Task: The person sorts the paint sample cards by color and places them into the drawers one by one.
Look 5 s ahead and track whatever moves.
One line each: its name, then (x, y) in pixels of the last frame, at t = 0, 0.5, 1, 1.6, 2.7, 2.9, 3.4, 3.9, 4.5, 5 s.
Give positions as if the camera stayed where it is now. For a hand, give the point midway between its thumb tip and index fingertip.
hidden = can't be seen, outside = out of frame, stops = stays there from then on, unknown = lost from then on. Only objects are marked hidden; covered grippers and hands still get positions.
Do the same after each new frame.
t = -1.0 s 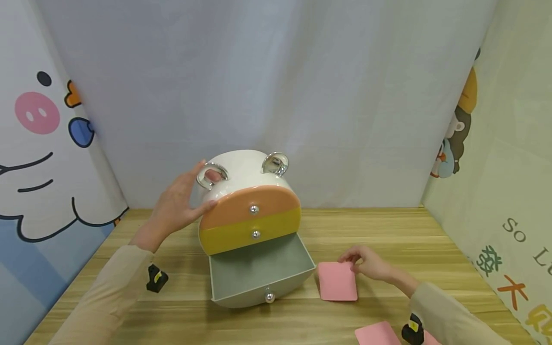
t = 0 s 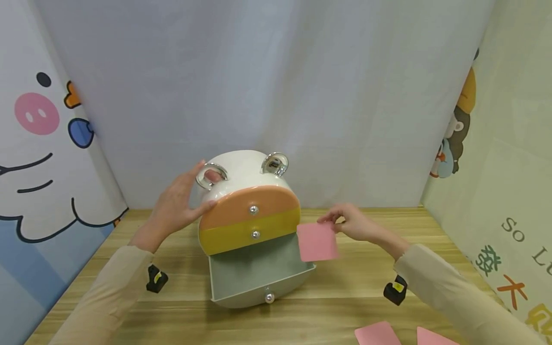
pink paint sample card: (317, 241) (289, 254) (281, 265) (276, 270) (271, 273) stops
pink paint sample card: (377, 335) (377, 335) (377, 335) (377, 335) (377, 335) (377, 335) (377, 335) (376, 333) (375, 329) (361, 304)
right hand: (319, 223) (292, 233) (284, 245) (283, 246) (342, 260) (352, 274) (364, 314) (365, 326) (369, 311) (352, 276)

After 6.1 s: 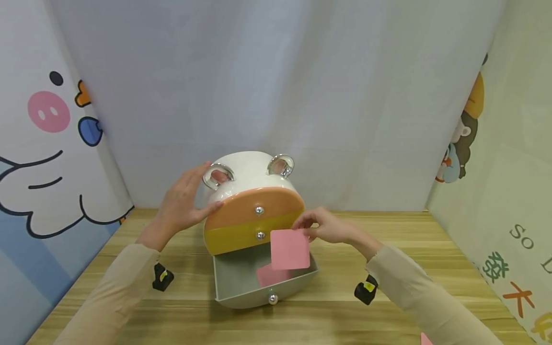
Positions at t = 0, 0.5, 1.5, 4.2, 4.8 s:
pink paint sample card: (290, 249) (273, 267) (257, 277) stops
pink paint sample card: (426, 340) hidden hidden hidden (354, 271)
right hand: (293, 230) (277, 245) (280, 245) unknown

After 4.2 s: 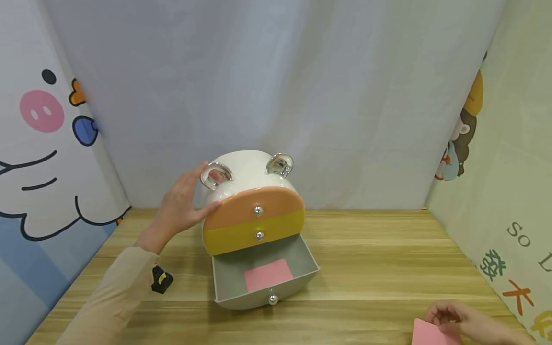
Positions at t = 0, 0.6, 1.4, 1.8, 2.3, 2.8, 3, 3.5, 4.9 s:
pink paint sample card: hidden (355, 271) (290, 250) (283, 263) (275, 270) (272, 272) (272, 272) (272, 272) (266, 253)
gray-green drawer with silver knob: (266, 279) (266, 279) (266, 279) (266, 279) (266, 279) (266, 279) (266, 279) (266, 279) (261, 263)

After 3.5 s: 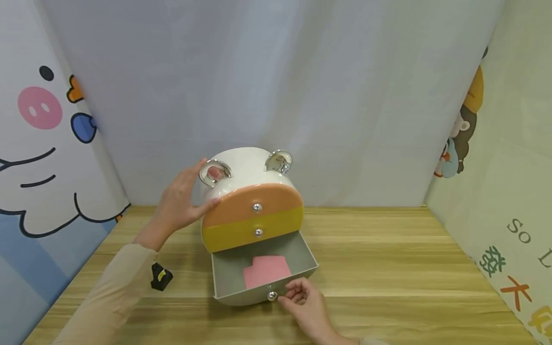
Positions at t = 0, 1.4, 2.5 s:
pink paint sample card: (271, 269) (265, 250) hidden
gray-green drawer with silver knob: (265, 275) (260, 260) (257, 250)
right hand: (278, 285) (262, 265) (257, 248)

